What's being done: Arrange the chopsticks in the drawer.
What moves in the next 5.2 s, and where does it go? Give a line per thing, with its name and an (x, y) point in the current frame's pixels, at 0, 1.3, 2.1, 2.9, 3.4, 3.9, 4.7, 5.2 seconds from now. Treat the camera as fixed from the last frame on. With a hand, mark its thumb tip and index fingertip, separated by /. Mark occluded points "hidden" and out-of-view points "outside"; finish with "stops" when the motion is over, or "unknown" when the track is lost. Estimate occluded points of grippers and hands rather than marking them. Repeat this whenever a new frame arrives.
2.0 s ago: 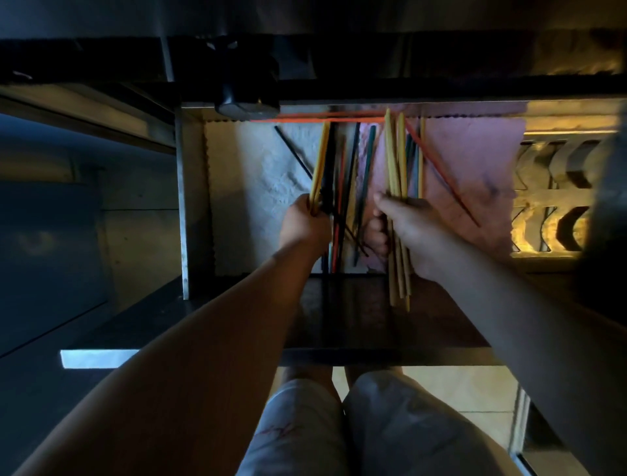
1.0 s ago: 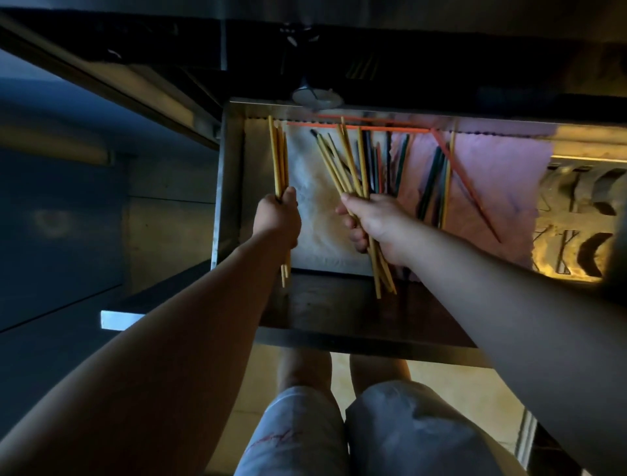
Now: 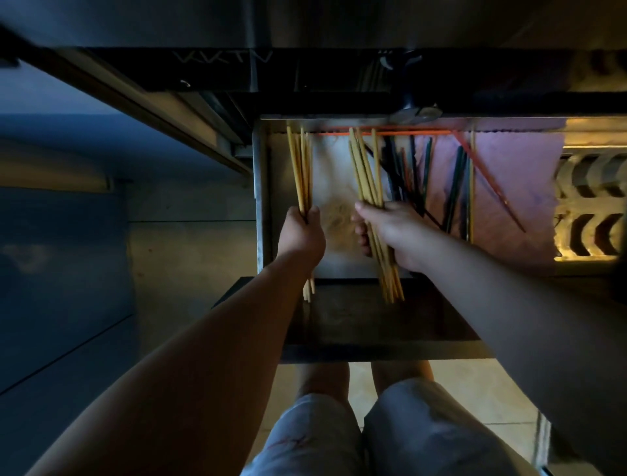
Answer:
small bunch of wooden chopsticks: (305, 211) (286, 207) stops
large bunch of wooden chopsticks: (374, 214) (321, 206) (315, 206) stops
orange chopstick: (386, 133) (386, 133) (386, 133) (386, 133) (386, 133) (386, 133) (384, 133) (398, 154)
left hand: (313, 204)/(313, 214) (318, 248)/(298, 197) (315, 248)/(307, 194) (315, 260)/(312, 205) (317, 253)/(314, 200) (314, 260)/(317, 201) (328, 256)/(342, 200) (328, 256)/(335, 203)
right hand: (354, 203)/(350, 219) (337, 213)/(338, 202) (333, 211)/(330, 200) (339, 213)/(334, 208) (333, 211)/(328, 203) (340, 209)/(333, 203) (369, 172)/(361, 136) (391, 158)/(387, 152)

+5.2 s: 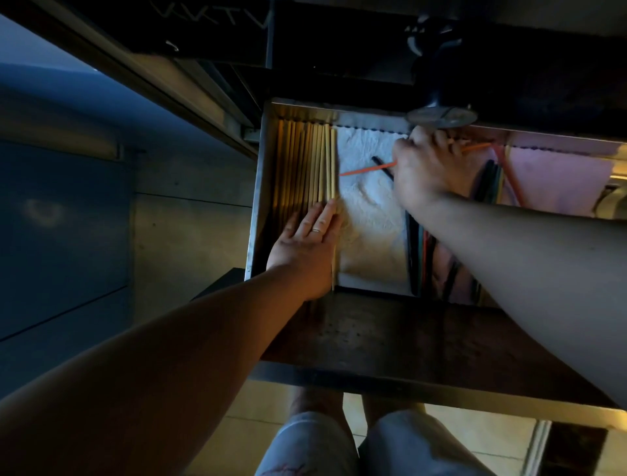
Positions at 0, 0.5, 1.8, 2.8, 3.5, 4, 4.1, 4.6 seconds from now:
orange chopstick: (418, 160) (469, 210) (494, 217) stops
bunch of black chopsticks: (413, 214) (413, 214) (413, 212) (391, 216) (394, 217) (408, 217) (408, 218) (388, 221)
single black chopstick: hidden (432, 215) (432, 215) (432, 215) (430, 215) (475, 216) (480, 217) (448, 228)
left hand: (326, 261)/(341, 205) (370, 241)/(376, 214) (422, 208)/(412, 206) (396, 204)/(397, 213) (406, 216)/(408, 216) (428, 214)/(421, 221) (432, 210)/(426, 224) (399, 214)/(406, 221)
right hand: (409, 163)/(406, 156) (478, 237)/(463, 226) (466, 228)/(451, 210) (442, 211)/(437, 197) (430, 204)/(438, 204) (474, 211)/(473, 217) (481, 210)/(476, 216) (438, 214)/(435, 208)

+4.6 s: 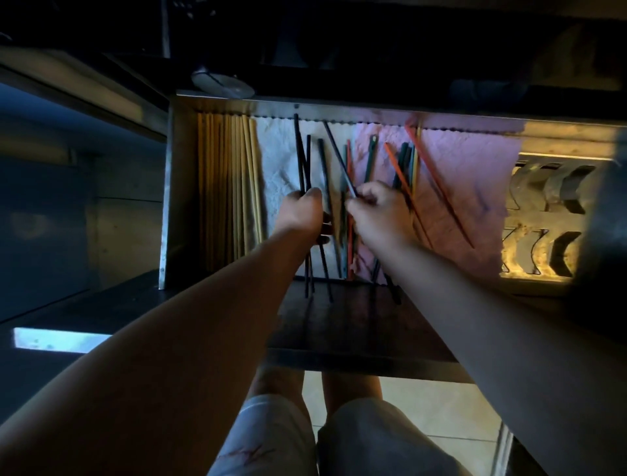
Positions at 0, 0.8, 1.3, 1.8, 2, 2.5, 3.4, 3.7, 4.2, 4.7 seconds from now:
orange chopstick: (409, 196) (409, 196) (409, 196) (409, 196) (409, 196) (409, 196) (426, 190) stops
bunch of black chopsticks: (307, 206) (274, 204) (270, 198) (276, 197) stops
single black chopstick: (360, 209) (309, 200) (300, 199) (287, 196) (285, 197) stops
single wooden chopstick: (412, 202) (412, 202) (412, 202) (412, 202) (412, 202) (412, 202) (412, 202) (410, 210) (351, 208) (266, 201)
left hand: (313, 198)/(321, 204) (277, 211)/(281, 197) (272, 212)/(268, 193) (268, 226)/(267, 175) (264, 231)/(267, 176) (294, 228)/(302, 184) (361, 257)/(380, 219) (362, 256)/(381, 218) (299, 228)/(298, 186) (239, 221)/(242, 179)
right hand: (348, 196)/(346, 191) (305, 204)/(300, 195) (295, 201)/(296, 191) (293, 201)/(292, 191) (290, 198)/(289, 193) (352, 197)/(346, 192) (414, 213)/(423, 209) (415, 212)/(424, 208) (349, 205)/(347, 214) (264, 208)/(262, 213)

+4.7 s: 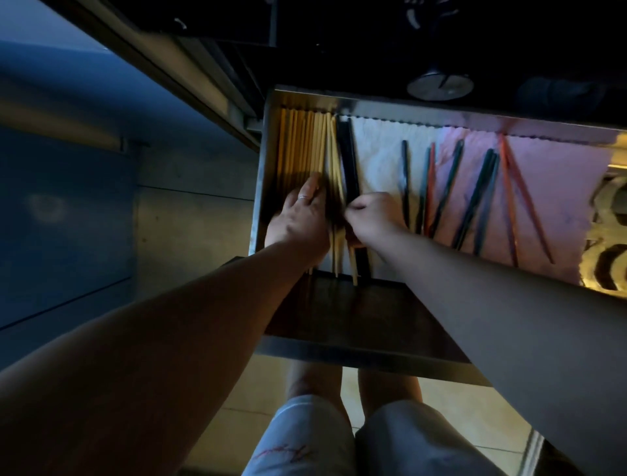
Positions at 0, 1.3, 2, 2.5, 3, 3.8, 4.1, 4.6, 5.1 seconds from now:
small bunch of dark green chopsticks: (406, 204) (406, 204) (406, 204) (407, 206) (410, 211) (417, 206) (426, 204) (426, 211) (435, 211)
left hand: (319, 220)/(324, 178) (318, 233)/(340, 185) (365, 231)/(379, 195) (420, 236)/(407, 221) (414, 224)/(403, 218) (424, 211)/(418, 212) (445, 219)/(426, 211) (443, 211)/(432, 218) (450, 212)/(444, 218)
right hand: (344, 208)/(340, 213) (359, 203)/(354, 197) (415, 211)/(407, 201) (487, 239)/(479, 227) (500, 233)/(487, 224) (493, 227)/(483, 215) (491, 230)/(484, 216) (471, 206)/(485, 204) (477, 198)/(489, 194)

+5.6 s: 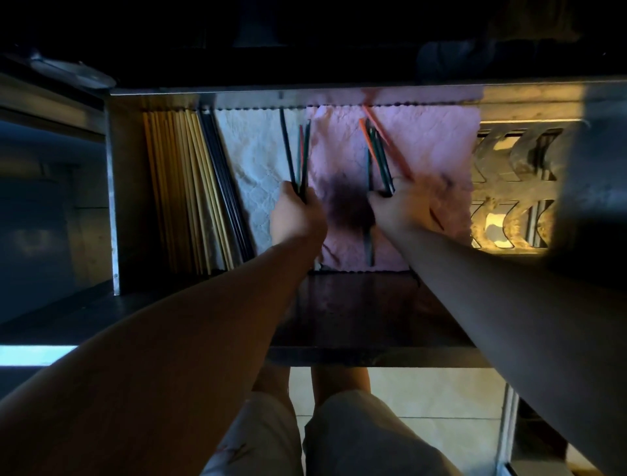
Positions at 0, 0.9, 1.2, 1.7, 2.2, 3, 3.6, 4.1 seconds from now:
orange chopstick: (306, 196) (309, 195) (331, 186) (383, 178) stops
small bunch of dark green chopsticks: (299, 194) (294, 202) (316, 195) (300, 196) (246, 198) (246, 194) (254, 194) (249, 194)
bunch of green and teal chopsticks: (390, 195) (398, 189) (403, 192) (361, 195) (287, 196) (269, 193) (269, 193) (260, 193)
left hand: (306, 188)/(302, 195) (313, 221)/(306, 222) (337, 206)/(330, 209) (299, 187)/(313, 204) (258, 222)/(248, 206) (223, 240)/(239, 185) (218, 238)/(246, 196) (215, 239)/(237, 192)
right hand: (373, 190)/(385, 188) (383, 177)/(385, 186) (387, 169)/(380, 196) (343, 182)/(335, 192) (278, 199)/(279, 188) (270, 194)/(278, 185) (269, 194)/(282, 189) (250, 194)/(251, 199)

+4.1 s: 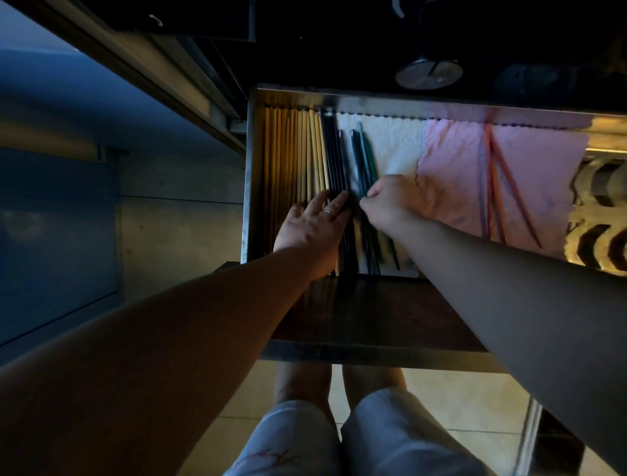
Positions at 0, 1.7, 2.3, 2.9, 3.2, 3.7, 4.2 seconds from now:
left hand: (326, 240)/(354, 195) (337, 236)/(364, 196) (337, 232)/(360, 193) (339, 234)/(366, 187) (358, 235)/(379, 189) (452, 242)/(448, 219) (497, 207)/(477, 203)
right hand: (365, 198)/(364, 203) (400, 181)/(412, 174) (369, 185)/(370, 189) (381, 185)/(372, 181) (414, 201)/(407, 202) (515, 211)/(508, 202) (522, 206)/(527, 197)

